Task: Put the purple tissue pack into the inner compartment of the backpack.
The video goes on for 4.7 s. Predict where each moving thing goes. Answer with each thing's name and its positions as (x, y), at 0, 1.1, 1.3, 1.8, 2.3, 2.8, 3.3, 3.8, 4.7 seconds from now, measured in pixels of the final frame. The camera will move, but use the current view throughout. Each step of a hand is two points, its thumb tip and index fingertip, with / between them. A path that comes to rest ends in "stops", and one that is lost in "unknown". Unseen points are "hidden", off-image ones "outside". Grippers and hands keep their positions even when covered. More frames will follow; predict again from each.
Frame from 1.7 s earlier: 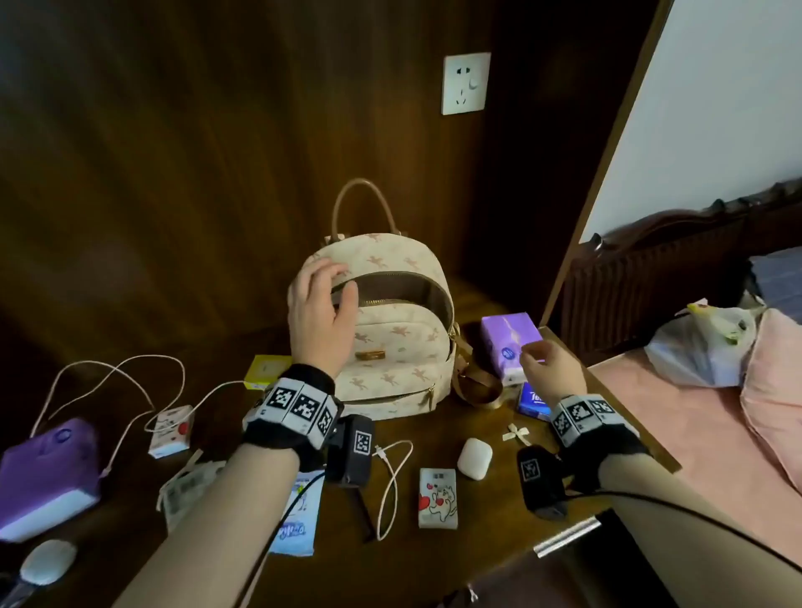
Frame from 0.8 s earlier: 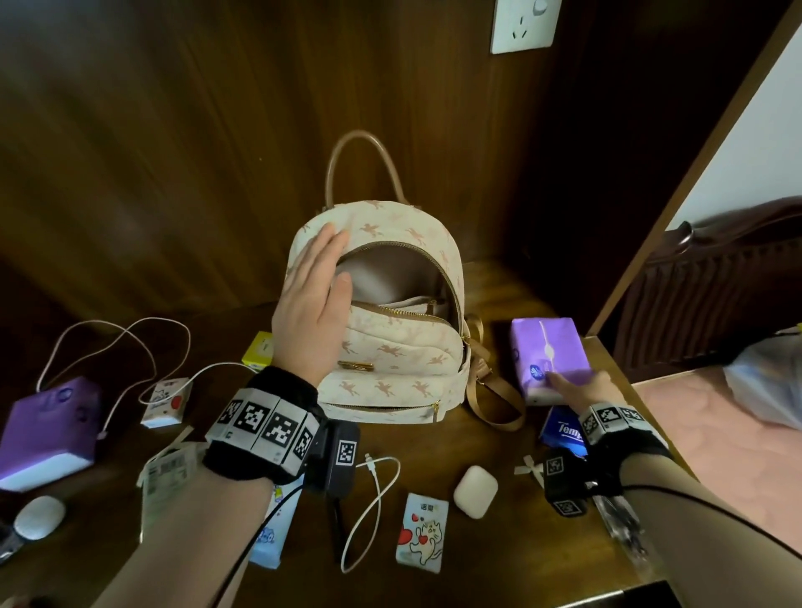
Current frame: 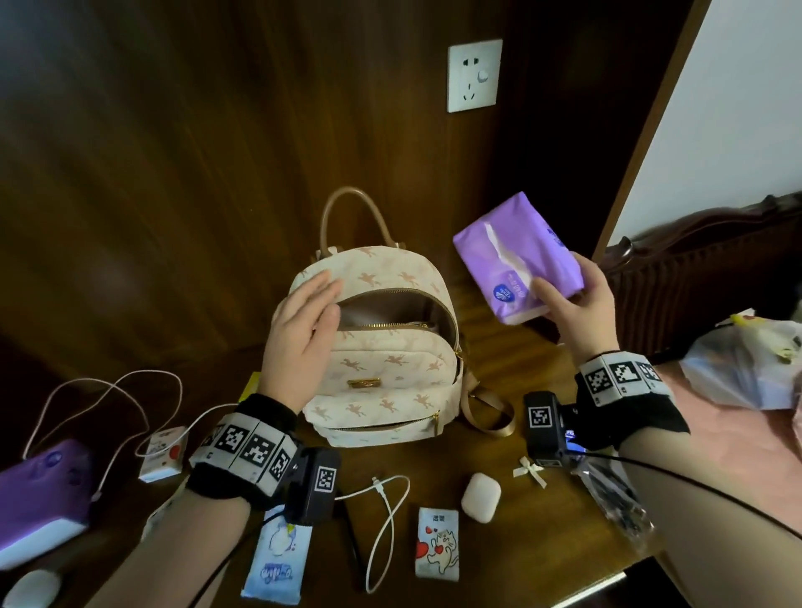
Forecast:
cream patterned backpack: (380, 349) (363, 356) (371, 355) (377, 370) (375, 363) (374, 361) (378, 365) (379, 371) (388, 391)
purple tissue pack: (518, 258) (398, 298) (367, 333) (366, 377) (363, 371) (365, 377) (367, 396) (368, 397) (362, 401)
left hand: (332, 302)/(342, 278) (315, 369)/(295, 305) (319, 376)/(303, 314) (318, 409)/(321, 321) (314, 405)/(319, 313) (334, 323)/(358, 305) (326, 335)/(356, 288) (323, 341)/(355, 295) (322, 356)/(359, 307)
right hand: (536, 281)/(559, 254) (431, 303)/(431, 265) (399, 330)/(391, 298) (395, 370)/(388, 332) (393, 365)/(399, 325) (397, 375)/(397, 338) (398, 389)/(398, 356) (393, 383)/(413, 355) (380, 410)/(413, 399)

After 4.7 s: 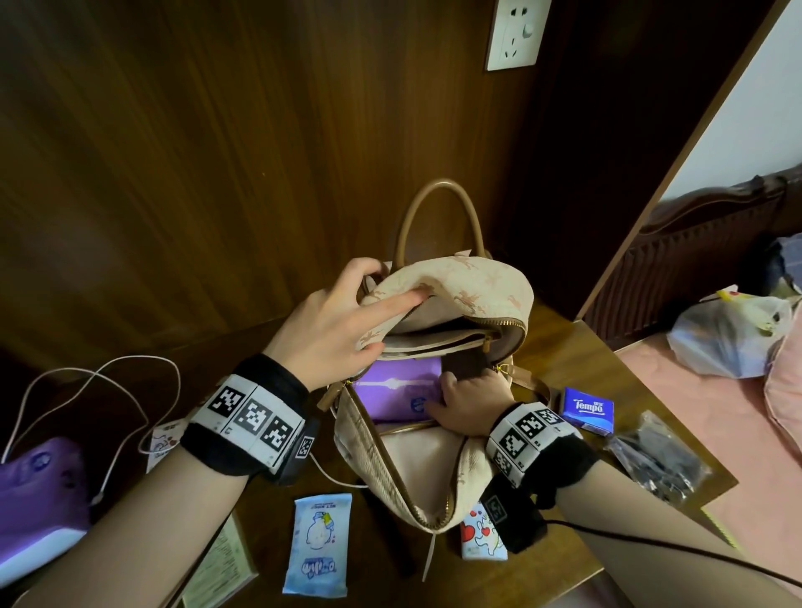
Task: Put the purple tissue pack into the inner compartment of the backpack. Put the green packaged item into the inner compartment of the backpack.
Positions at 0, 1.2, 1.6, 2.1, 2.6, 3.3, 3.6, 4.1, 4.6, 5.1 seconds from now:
cream patterned backpack: (426, 376) (423, 354) (421, 336) (421, 329) stops
purple tissue pack: (399, 387) (406, 382) (415, 366) stops
purple tissue pack: (40, 506) (40, 506) (40, 506) (40, 506) (40, 506) (43, 499) (56, 501) (52, 508) (170, 400) (471, 232)
left hand: (371, 344)/(421, 290) (374, 344)/(415, 286) (366, 335)/(394, 287) (286, 362)/(285, 338) (8, 486)/outside (34, 523)/outside (49, 535)/outside outside/(3, 479) (103, 486)/(113, 357) (308, 276)/(325, 257)
right hand: (421, 397)/(449, 383) (435, 357)/(432, 360) (449, 336)/(440, 360) (374, 325)/(350, 310) (136, 419)/(115, 403) (124, 488)/(126, 469) (141, 495)/(148, 476) (117, 481)/(140, 442) (152, 407)/(163, 354) (529, 232)/(530, 200)

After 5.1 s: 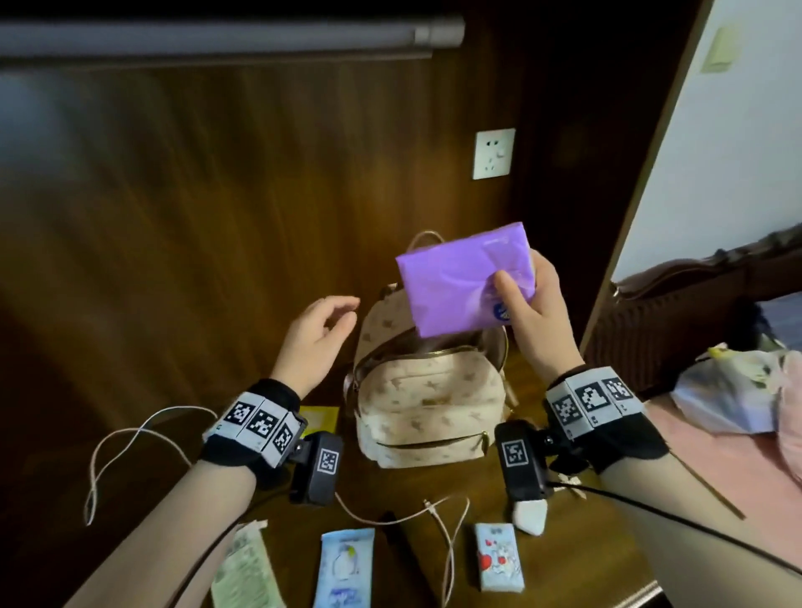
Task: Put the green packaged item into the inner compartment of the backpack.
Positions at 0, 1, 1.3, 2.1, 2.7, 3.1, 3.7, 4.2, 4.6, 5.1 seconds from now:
cream patterned backpack: (430, 374) (436, 370) (432, 367) (432, 367) (434, 385) (431, 385) (428, 379) (434, 384) (437, 389) (435, 398)
purple tissue pack: (466, 281) (483, 333) (479, 333) (448, 367) (437, 382) (431, 391) (431, 390) (420, 397) (419, 401) (412, 409)
left hand: (350, 314)/(363, 301) (422, 367)/(391, 310) (410, 358)/(395, 323) (399, 397)/(394, 330) (409, 422)/(402, 335) (415, 418)/(397, 327) (412, 405)/(392, 320) (416, 408)/(399, 325) (410, 407)/(399, 332) (388, 408)/(397, 333)
right hand: (501, 272)/(502, 255) (512, 329)/(522, 307) (501, 331)/(517, 309) (464, 360)/(483, 333) (452, 381)/(479, 355) (448, 395)/(462, 360) (447, 389)/(462, 368) (427, 398)/(457, 377) (433, 407)/(457, 394) (444, 406)/(453, 418)

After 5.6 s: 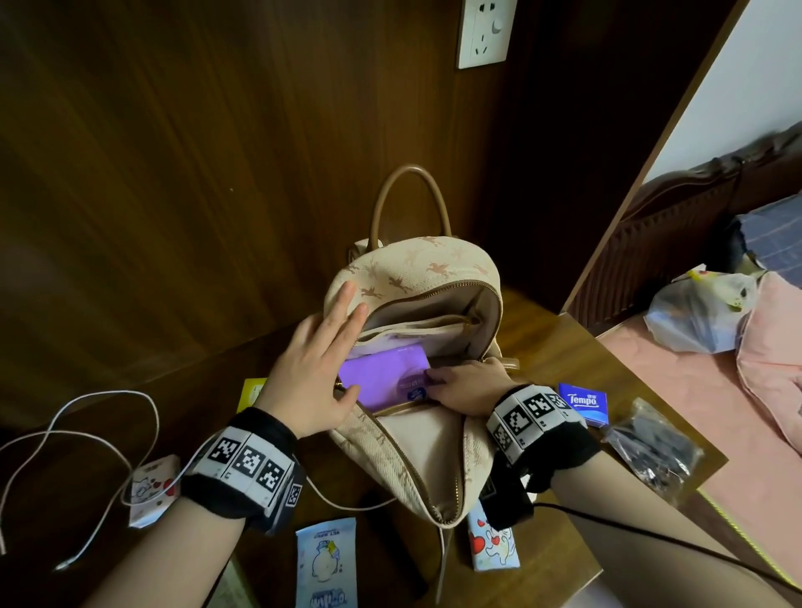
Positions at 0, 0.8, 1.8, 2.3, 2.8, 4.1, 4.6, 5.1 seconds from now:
cream patterned backpack: (414, 366) (412, 350) (416, 378) (420, 381) (437, 394) (436, 379) (422, 367) (415, 356)
purple tissue pack: (385, 377) (391, 365) hidden hidden hidden hidden (407, 372) (407, 372)
pale green box: (233, 587) (233, 587) (230, 581) (221, 518) (307, 384) (533, 325) (524, 334) (505, 347)
left hand: (359, 393)/(361, 307) (328, 372)/(341, 307) (232, 538)/(186, 522) (226, 472)/(204, 462) (266, 328)/(245, 298) (376, 311)/(390, 275) (366, 328)/(384, 282) (375, 340)/(388, 292)
right hand: (427, 382)/(422, 377) (443, 338)/(435, 347) (346, 373)/(339, 359) (349, 375)/(340, 363) (374, 358)/(359, 323) (601, 313)/(562, 309) (590, 330)/(562, 317) (545, 356)/(545, 342)

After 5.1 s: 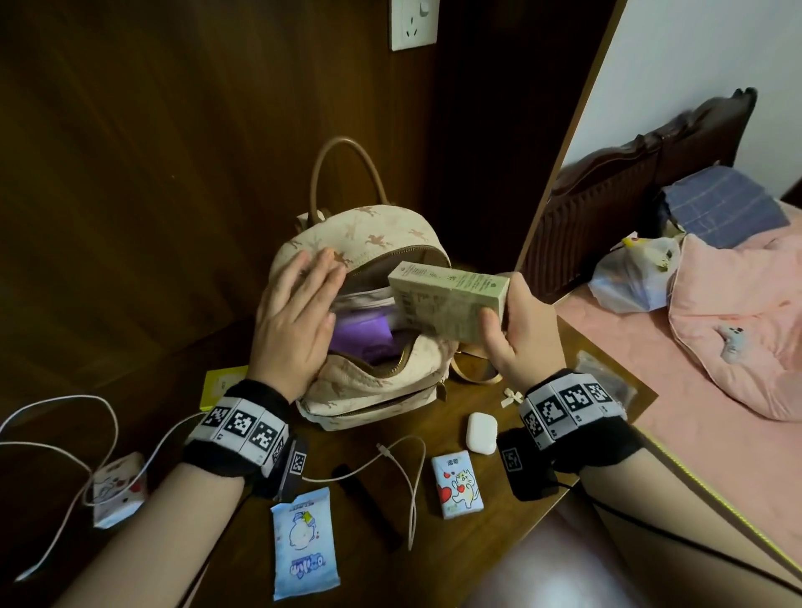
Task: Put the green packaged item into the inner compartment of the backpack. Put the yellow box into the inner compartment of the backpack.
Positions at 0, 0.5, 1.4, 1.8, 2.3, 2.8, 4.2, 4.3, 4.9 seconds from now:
pale green box: (449, 302) (439, 303) (424, 325) (414, 323) (419, 316) (409, 321) (418, 328) stops
yellow box: (224, 387) (224, 387) (224, 387) (224, 387) (224, 387) (224, 387) (224, 387) (242, 384) (247, 373)
left hand: (330, 309)/(338, 263) (327, 311)/(333, 265) (347, 315)/(327, 261) (350, 319)/(329, 265) (357, 323)/(338, 266) (366, 334)/(345, 269) (250, 362)/(237, 339) (259, 374)/(246, 347) (264, 387)/(253, 350)
right hand: (480, 302)/(483, 294) (457, 293)/(474, 302) (435, 312)/(454, 316) (410, 311)/(434, 306) (427, 296)/(451, 293) (403, 328)/(422, 331) (441, 305)/(433, 312) stops

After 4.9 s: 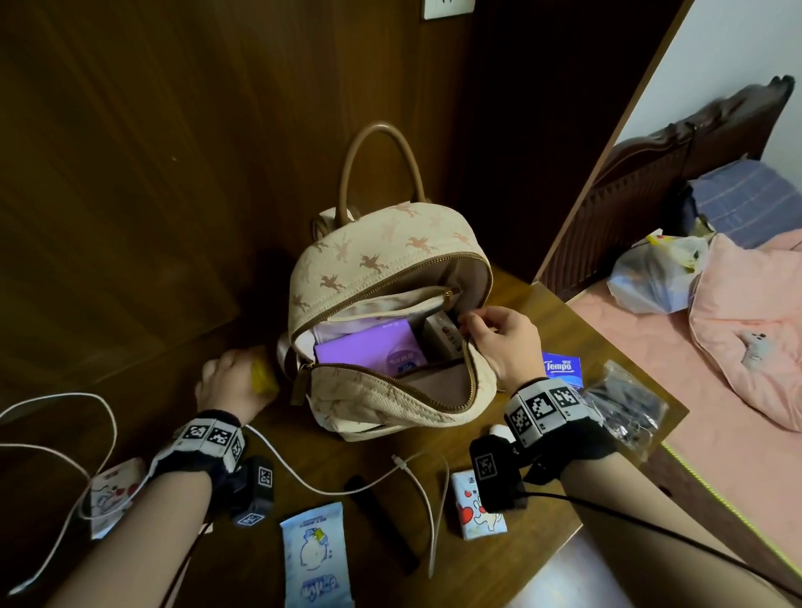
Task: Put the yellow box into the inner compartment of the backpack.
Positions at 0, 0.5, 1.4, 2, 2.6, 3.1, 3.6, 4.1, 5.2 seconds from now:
cream patterned backpack: (392, 320) (392, 323) (419, 339) (410, 336) (402, 336) (392, 331) (390, 327) (393, 331) (397, 339)
yellow box: (254, 375) (226, 276) (602, 266) (544, 318) (482, 328) (458, 338) (451, 335) (439, 335) (444, 346)
left hand: (273, 391)/(261, 350) (248, 283)/(168, 216) (483, 306)/(435, 218) (373, 305)/(385, 279) (357, 325)/(382, 280) (366, 334)/(373, 281) (377, 346)/(367, 277) (393, 364)/(372, 286) (393, 370)/(378, 298)
right hand: (470, 310)/(460, 319) (471, 310)/(460, 317) (491, 229)/(444, 246) (509, 279)/(478, 272) (472, 303)/(481, 316) (453, 317)/(478, 324) (451, 321)/(481, 330) (427, 338)/(465, 350) (449, 347)/(424, 337)

